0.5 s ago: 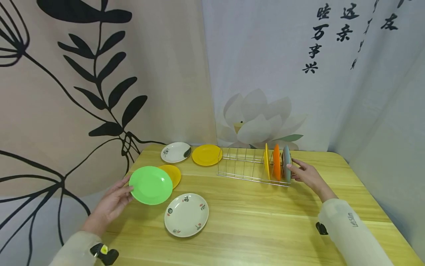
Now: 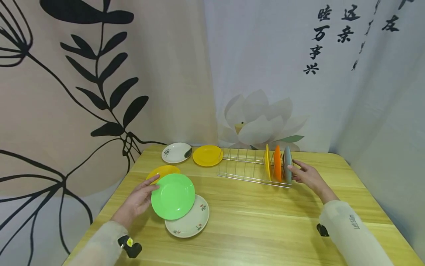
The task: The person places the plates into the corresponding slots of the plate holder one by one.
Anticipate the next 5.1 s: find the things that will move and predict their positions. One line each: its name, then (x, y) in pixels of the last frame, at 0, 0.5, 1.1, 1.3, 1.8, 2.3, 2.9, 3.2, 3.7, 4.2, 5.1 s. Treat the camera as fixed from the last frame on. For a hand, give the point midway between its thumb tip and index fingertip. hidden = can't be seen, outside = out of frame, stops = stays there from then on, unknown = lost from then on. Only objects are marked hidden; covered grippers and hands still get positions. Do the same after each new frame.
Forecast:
green plate: (173, 197) (182, 190) (200, 168) (208, 160) (234, 149) (250, 149) (255, 152) (258, 155) (260, 161) stops
left hand: (155, 180) (162, 175) (179, 158) (187, 151) (215, 140) (233, 139) (243, 140) (248, 141) (241, 141) (250, 145) (259, 148)

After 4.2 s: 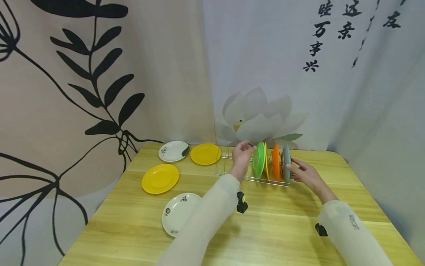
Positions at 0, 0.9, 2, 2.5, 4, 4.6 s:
left hand: (249, 144) (257, 147) (241, 142) (225, 142) (185, 152) (188, 156)

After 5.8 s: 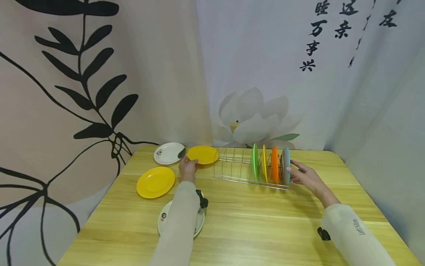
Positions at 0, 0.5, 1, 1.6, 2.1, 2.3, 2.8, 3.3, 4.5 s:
yellow plate: (203, 155) (203, 156) (201, 156) (191, 148) (203, 144) (212, 145) (228, 147) (238, 151) (246, 161)
left hand: (189, 158) (190, 159) (186, 159) (174, 150) (186, 144) (193, 143) (210, 143) (224, 142) (204, 145)

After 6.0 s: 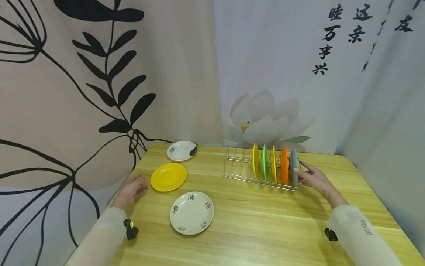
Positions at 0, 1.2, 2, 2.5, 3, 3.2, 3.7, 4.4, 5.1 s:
yellow plate: (169, 177) (168, 177) (169, 175) (178, 175) stops
left hand: (140, 177) (146, 180) (151, 177) (157, 176) (161, 176) (162, 176) (162, 175) (160, 174) (160, 172)

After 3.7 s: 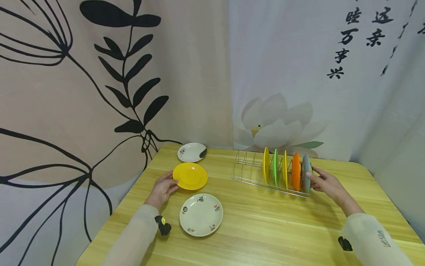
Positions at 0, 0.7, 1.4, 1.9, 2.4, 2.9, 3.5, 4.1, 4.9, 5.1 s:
yellow plate: (190, 176) (189, 176) (190, 174) (192, 173) (196, 165) (212, 153) (238, 146) (249, 150) (258, 162) (258, 162)
left hand: (172, 176) (170, 175) (170, 172) (172, 172) (177, 163) (194, 149) (220, 141) (236, 140) (246, 146) (242, 144)

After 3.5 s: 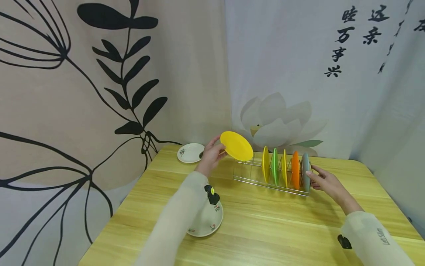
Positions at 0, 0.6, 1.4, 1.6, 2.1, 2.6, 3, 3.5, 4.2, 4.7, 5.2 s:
yellow plate: (237, 146) (248, 150) (257, 162) stops
white floral plate: (209, 219) (209, 219) (209, 219) (209, 219) (209, 219) (209, 219) (209, 219) (209, 219) (209, 211) stops
left hand: (219, 141) (235, 140) (244, 146) (241, 144) (217, 146) (185, 169) (173, 190) (177, 202) (183, 205) (185, 203) (187, 196)

